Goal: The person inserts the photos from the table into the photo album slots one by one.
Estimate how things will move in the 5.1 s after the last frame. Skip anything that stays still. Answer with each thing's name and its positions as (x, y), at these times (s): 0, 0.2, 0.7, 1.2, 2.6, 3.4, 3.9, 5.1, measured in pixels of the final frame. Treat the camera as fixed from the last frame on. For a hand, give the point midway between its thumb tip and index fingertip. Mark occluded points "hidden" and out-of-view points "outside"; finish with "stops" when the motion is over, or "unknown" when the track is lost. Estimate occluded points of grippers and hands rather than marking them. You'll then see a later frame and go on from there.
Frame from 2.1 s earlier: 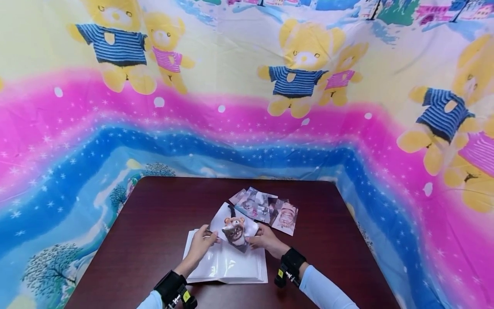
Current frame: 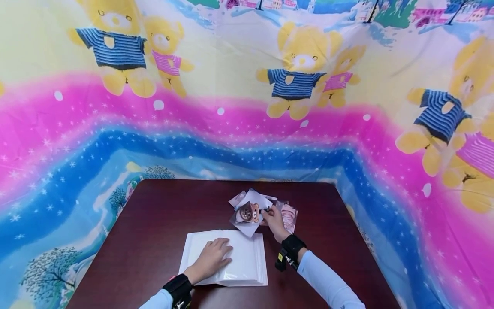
photo of a cat in an orange hat: (250, 213) (246, 215) (241, 210) (242, 215) (242, 212) (242, 215) (238, 218) (237, 246)
left hand: (231, 254) (239, 255) (242, 254) (242, 255) (243, 254) (241, 254) (245, 268) (239, 276)
right hand: (262, 212) (259, 213) (253, 210) (256, 212) (256, 213) (255, 205) (251, 200) (246, 227)

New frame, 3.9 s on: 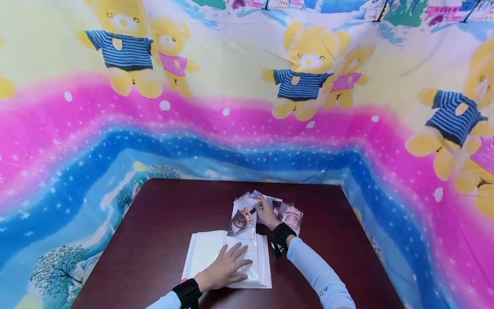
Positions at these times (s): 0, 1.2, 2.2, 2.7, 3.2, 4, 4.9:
photo of a cat in an orange hat: (242, 219) (241, 248) hidden hidden hidden hidden hidden
left hand: (249, 270) (242, 278) (208, 233) (199, 250) (222, 256) (229, 262) (229, 262)
right hand: (255, 201) (251, 229) (218, 245) (247, 243) (257, 234) (278, 223) (292, 225)

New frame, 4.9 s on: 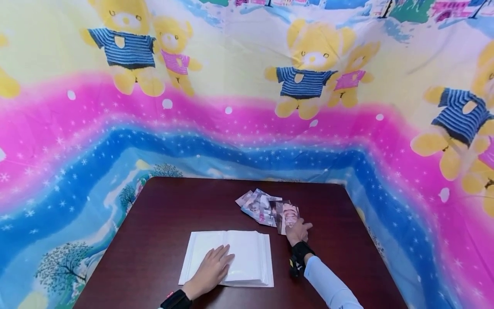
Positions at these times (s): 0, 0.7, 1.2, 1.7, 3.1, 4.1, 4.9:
pale photo of a smiling face: (290, 218) (290, 219) (270, 221) (261, 221) (260, 212) (246, 215) (246, 205)
left hand: (231, 261) (232, 262) (232, 261) (230, 240) (241, 224) (232, 224) (244, 246)
right hand: (294, 224) (298, 226) (280, 219) (271, 217) (272, 209) (257, 222) (252, 214)

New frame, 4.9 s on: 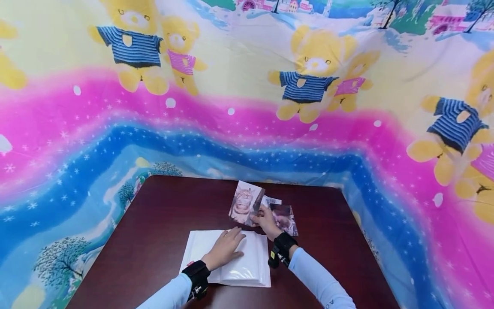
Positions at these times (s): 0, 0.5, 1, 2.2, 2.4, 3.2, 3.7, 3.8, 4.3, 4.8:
pale photo of a smiling face: (246, 204) (242, 207) (247, 211) (244, 213) (244, 213) (240, 220) (239, 234) (239, 240) (240, 251) hidden
left hand: (243, 245) (244, 250) (244, 250) (243, 248) (243, 249) (246, 255) (242, 272) (242, 271) (243, 272) (215, 231)
right hand: (252, 214) (249, 217) (253, 222) (253, 221) (254, 222) (250, 209) (247, 216) (247, 219) (248, 227) (218, 236)

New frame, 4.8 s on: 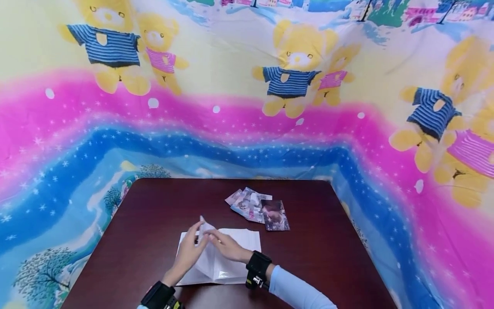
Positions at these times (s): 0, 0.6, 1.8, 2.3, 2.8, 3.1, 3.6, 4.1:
dark portrait photo: (275, 215) (275, 215) (275, 214) (274, 210) (254, 241) (249, 252) (243, 233) (237, 222)
left hand: (205, 231) (203, 246) (236, 270) (235, 267) (228, 239) (235, 256) (229, 243) (225, 236)
right hand: (208, 235) (237, 241) (283, 226) (284, 211) (265, 226) (253, 235) (250, 234) (247, 234)

